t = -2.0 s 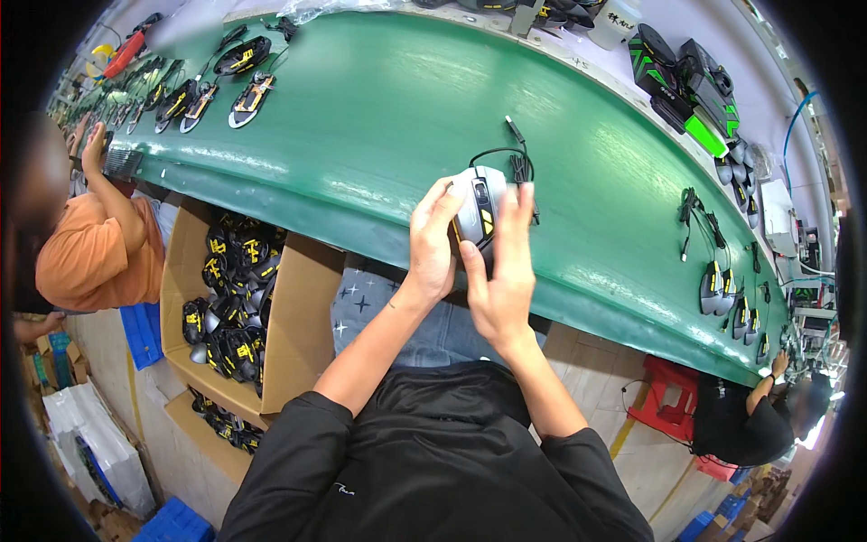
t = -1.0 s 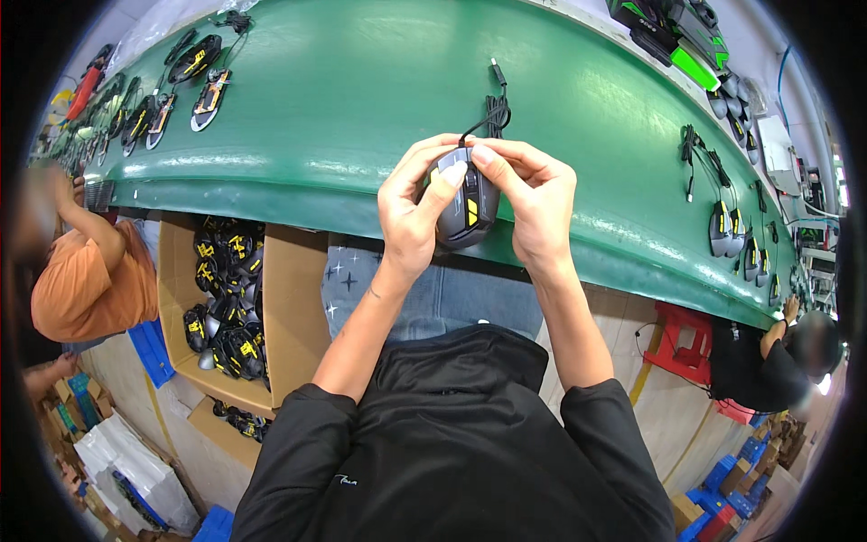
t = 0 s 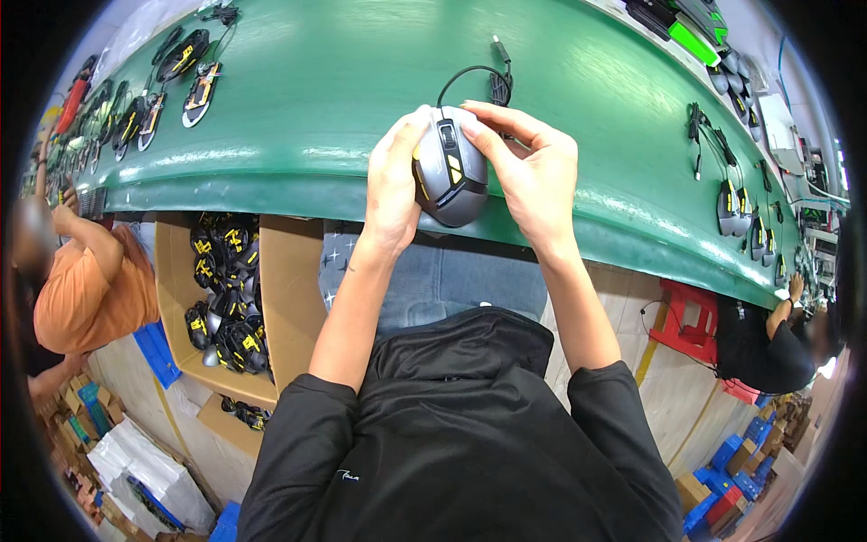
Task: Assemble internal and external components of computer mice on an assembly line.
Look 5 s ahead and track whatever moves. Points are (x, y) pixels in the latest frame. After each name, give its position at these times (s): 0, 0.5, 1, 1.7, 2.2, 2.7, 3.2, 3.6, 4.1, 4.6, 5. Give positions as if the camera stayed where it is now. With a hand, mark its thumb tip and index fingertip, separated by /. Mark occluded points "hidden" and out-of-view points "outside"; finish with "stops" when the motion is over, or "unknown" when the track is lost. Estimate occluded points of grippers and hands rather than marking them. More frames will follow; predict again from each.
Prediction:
grey and black mouse top shell with yellow buttons: (450, 168) (454, 150) (514, 132) (458, 184) (448, 215) (435, 221) (436, 216) (442, 208) (457, 213) (460, 244) (603, 166)
wired mouse base with circuit board: hidden (436, 188) (437, 131) (422, 152) stops
left hand: (415, 114)/(442, 112) (403, 104)/(464, 101) (404, 72)/(451, 84) (458, 211)/(432, 144) (451, 270)/(427, 199) (442, 261)/(405, 208) (429, 234)/(411, 187) (417, 215)/(416, 167) (445, 235)/(432, 180) (453, 216)/(458, 200) (461, 132)/(408, 105)
right hand: (473, 124)/(470, 107) (438, 189)/(495, 120) (504, 152)/(533, 105) (483, 197)/(512, 162) (482, 201)/(506, 155) (465, 206)/(490, 161) (450, 249)/(473, 184) (459, 232)/(474, 174) (472, 236)/(492, 180) (451, 267)/(467, 205) (593, 159)/(626, 148)

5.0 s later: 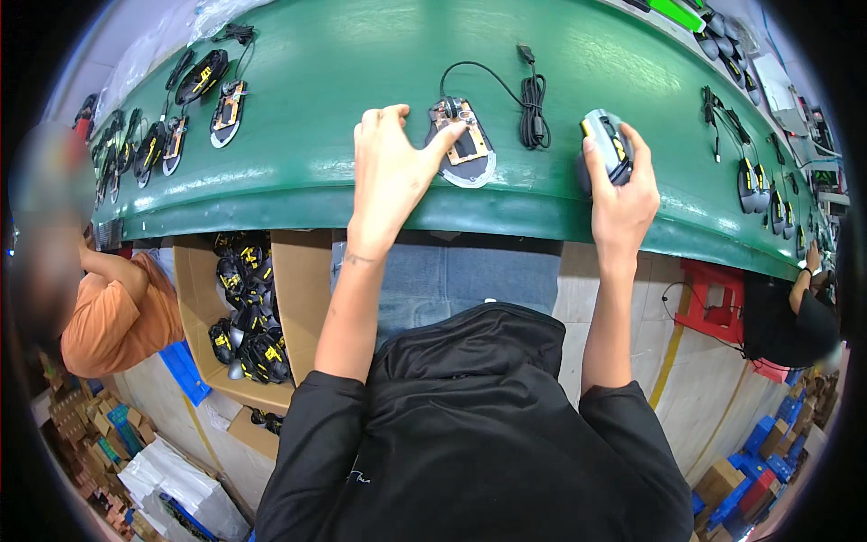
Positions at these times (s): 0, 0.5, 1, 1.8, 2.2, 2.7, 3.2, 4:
grey and black mouse top shell with yellow buttons: (606, 149) (614, 144) (585, 125) (456, 106) (459, 123) (476, 144) (478, 145) (504, 112)
wired mouse base with circuit board: (462, 142) (467, 142) (467, 126) (454, 128) (467, 147) (480, 138) (482, 134) hidden
left hand: (457, 130)/(404, 110) (477, 132)/(425, 106) (491, 128)/(462, 115) (456, 94)/(478, 80) (457, 113)/(465, 98) (467, 157)/(465, 122) (441, 160)/(450, 120) (490, 140)/(485, 110)
right hand: (594, 142)/(627, 128) (599, 148)/(632, 125) (568, 132)/(601, 104) (464, 151)/(468, 99) (476, 174)/(512, 120) (493, 192)/(518, 137) (486, 196)/(513, 148) (568, 124)/(536, 131)

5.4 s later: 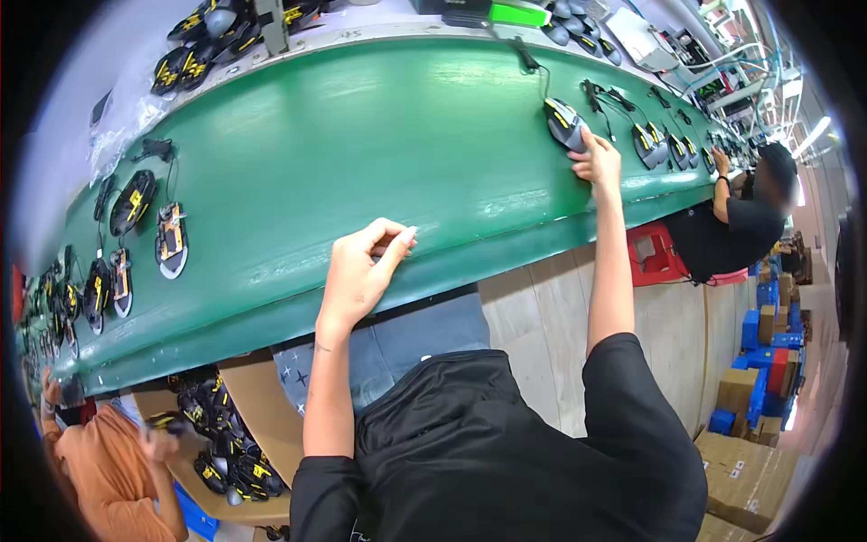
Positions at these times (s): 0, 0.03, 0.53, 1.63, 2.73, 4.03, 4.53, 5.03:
grey and black mouse top shell with yellow buttons: (131, 202) (131, 202) (131, 202) (131, 202) (131, 202) (337, 153) (280, 233) (290, 246)
wired mouse base with circuit board: (171, 240) (171, 240) (171, 240) (252, 247) (299, 253) (288, 255) (273, 273) (262, 251)
left hand: (409, 233)/(409, 236) (409, 234)/(407, 236) (208, 229)/(168, 231) (247, 239)/(240, 216) (304, 243)/(280, 199) (289, 228)/(271, 206) (251, 241)/(257, 210) (259, 267)/(244, 247)
right hand: (583, 128)/(580, 137) (580, 131)/(582, 141) (346, 192)/(337, 164) (405, 98)/(407, 98) (323, 249)/(298, 233) (324, 171)/(320, 130) (302, 279)/(270, 207) (311, 267)/(291, 206)

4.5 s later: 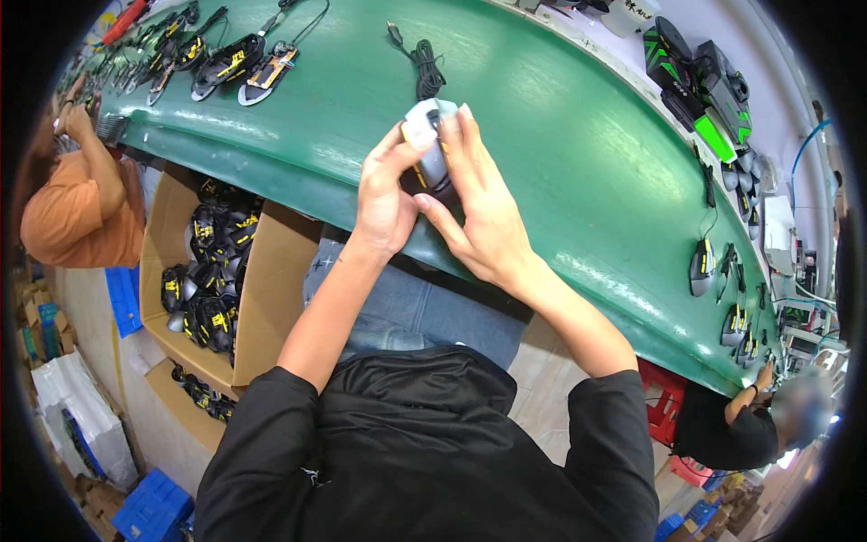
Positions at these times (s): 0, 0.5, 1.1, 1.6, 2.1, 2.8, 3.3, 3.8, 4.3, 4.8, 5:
grey and black mouse top shell with yellow buttons: (431, 146) (439, 163) (436, 172) (490, 173) (647, 200) (673, 249) stops
wired mouse base with circuit board: (423, 173) (439, 148) (438, 156) hidden hidden hidden hidden hidden hidden hidden hidden
grey and black mouse top shell with yellow buttons: (230, 62) (230, 62) (230, 62) (230, 62) (230, 62) (230, 62) (267, 39) (528, 138) (525, 136) (505, 121) (505, 114)
wired mouse base with circuit board: (267, 75) (267, 75) (267, 75) (267, 75) (267, 75) (292, 82) (307, 93) (316, 98) (414, 132) (405, 149) (400, 126)
left hand: (417, 131)/(437, 111) (411, 157)/(408, 130) (371, 158)/(399, 135) (439, 151)/(466, 136) (466, 170)/(483, 160) (323, 108)/(296, 83) (333, 105)/(306, 97) (335, 98)/(291, 79) (418, 110)/(428, 110) (405, 127)/(415, 104) (396, 90)/(422, 83)
right hand: (426, 199)/(459, 118) (449, 197)/(474, 134) (446, 209)/(463, 153) (545, 174)/(508, 179) (675, 218)/(656, 206) (546, 88)/(560, 63) (278, 48)/(289, 37) (518, 120)/(535, 110) (513, 136)/(540, 121) (486, 128)/(512, 109) (483, 119)/(509, 105)

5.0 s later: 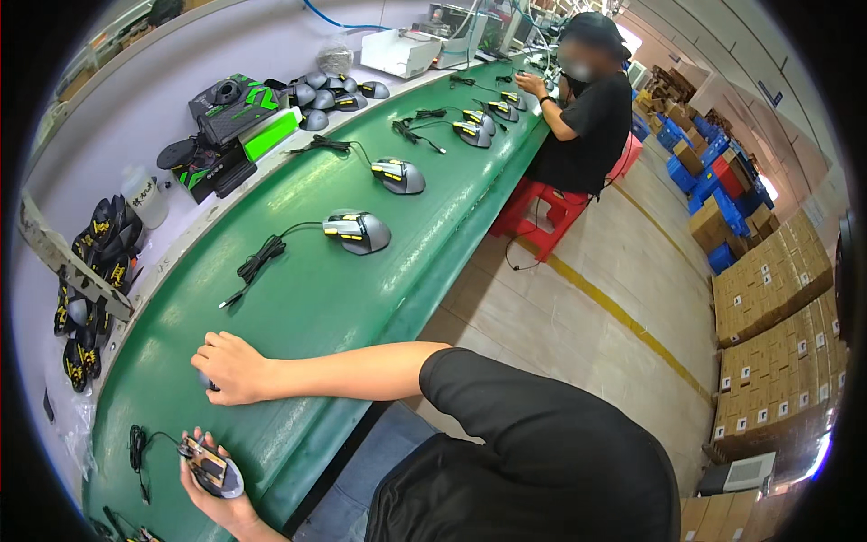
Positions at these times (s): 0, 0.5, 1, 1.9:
grey and black mouse top shell with yellow buttons: (210, 377) (235, 363) stops
wired mouse base with circuit board: (210, 466) (230, 485) (225, 490) (221, 497)
left hand: (182, 459)/(180, 431) (197, 486)/(192, 453) (195, 483)/(194, 453) (200, 489)/(191, 468)
right hand: (214, 392)/(205, 366) (203, 406)/(199, 394) (223, 450)/(219, 436) (203, 369)/(205, 353)

